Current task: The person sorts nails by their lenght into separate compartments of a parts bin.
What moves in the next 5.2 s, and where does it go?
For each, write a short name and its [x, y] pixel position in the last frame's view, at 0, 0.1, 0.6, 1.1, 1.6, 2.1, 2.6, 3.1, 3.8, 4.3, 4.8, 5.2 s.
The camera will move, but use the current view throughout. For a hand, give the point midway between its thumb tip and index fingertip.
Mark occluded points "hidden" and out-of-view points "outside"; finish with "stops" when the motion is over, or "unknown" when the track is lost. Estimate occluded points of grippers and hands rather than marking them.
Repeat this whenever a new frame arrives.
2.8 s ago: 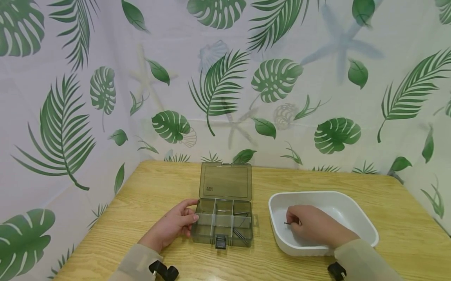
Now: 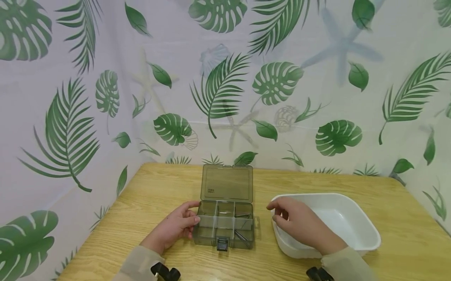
metal nail: [310, 230] [310, 230] [310, 230] [310, 230] [310, 230] [310, 230] [304, 225] [296, 220] [260, 221] [236, 222] [225, 221] [224, 229]
right hand: [272, 206] [279, 206] [300, 212] [307, 219] [310, 222] [311, 222] [304, 214] [292, 210] [262, 213] [242, 215] [230, 215] [237, 212]

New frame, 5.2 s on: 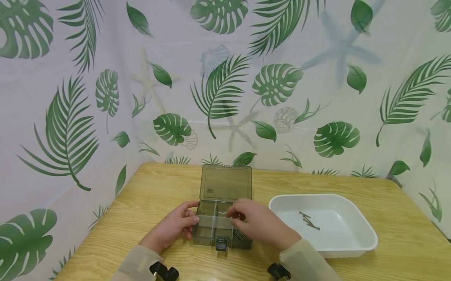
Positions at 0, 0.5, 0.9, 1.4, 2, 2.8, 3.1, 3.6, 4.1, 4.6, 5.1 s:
metal nail: [314, 227] hidden hidden hidden [313, 227] [298, 221] [286, 219] [260, 219] [233, 219] [221, 222] [225, 229]
right hand: [236, 212] [270, 206] [301, 215] [309, 220] [314, 223] [296, 215] [284, 213] [263, 212] [239, 214] [227, 216] [241, 212]

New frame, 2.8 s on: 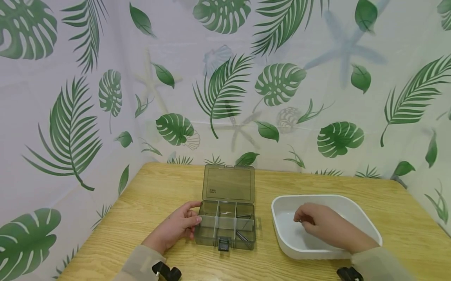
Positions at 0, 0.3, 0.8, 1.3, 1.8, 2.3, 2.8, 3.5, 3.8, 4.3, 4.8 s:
metal nail: [301, 222] [289, 220] [262, 219] [236, 219] [223, 223] [227, 230] stops
right hand: [299, 216] [287, 214] [266, 213] [242, 214] [229, 217] [244, 212] [278, 206] [308, 215] [308, 217] [313, 222] [309, 215]

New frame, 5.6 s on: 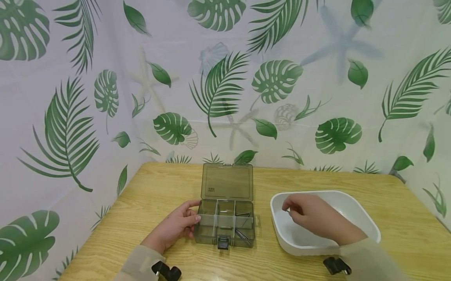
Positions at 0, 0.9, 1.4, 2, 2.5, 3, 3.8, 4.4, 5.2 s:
metal nail: [289, 212] [247, 212] [233, 210] [223, 207] [225, 223] stops
right hand: [288, 205] [250, 206] [239, 206] [229, 200] [234, 199] [257, 201] [310, 208] [311, 215] [311, 214]

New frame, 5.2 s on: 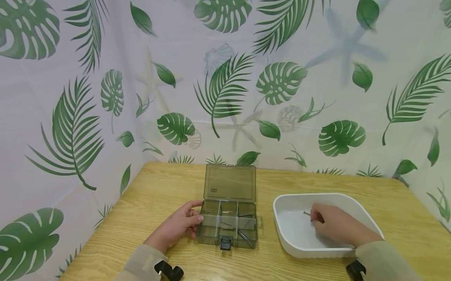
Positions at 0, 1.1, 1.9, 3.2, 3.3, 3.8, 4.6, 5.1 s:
metal nail: [313, 221] [271, 211] [233, 210] [229, 226] stops
right hand: [314, 216] [272, 206] [238, 203] [276, 202] [281, 204] [303, 210] [312, 221] [314, 223]

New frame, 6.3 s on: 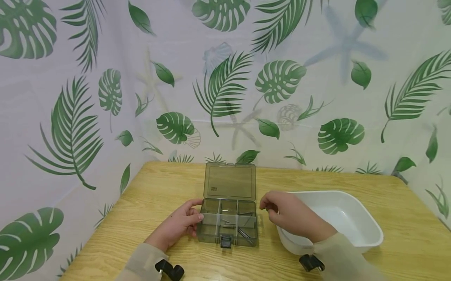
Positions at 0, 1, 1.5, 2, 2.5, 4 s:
translucent gray parts bin with hinged lid: [228, 209] [228, 209] [228, 209] [228, 209] [229, 208] [229, 223]
metal nail: [268, 210] [204, 219] [206, 222] [208, 226] [208, 226] hidden
left hand: [213, 201] [213, 200] [213, 201] [209, 185] [212, 172] [221, 194]
right hand: [269, 203] [216, 212] [215, 210] [253, 180] [261, 174] [250, 196]

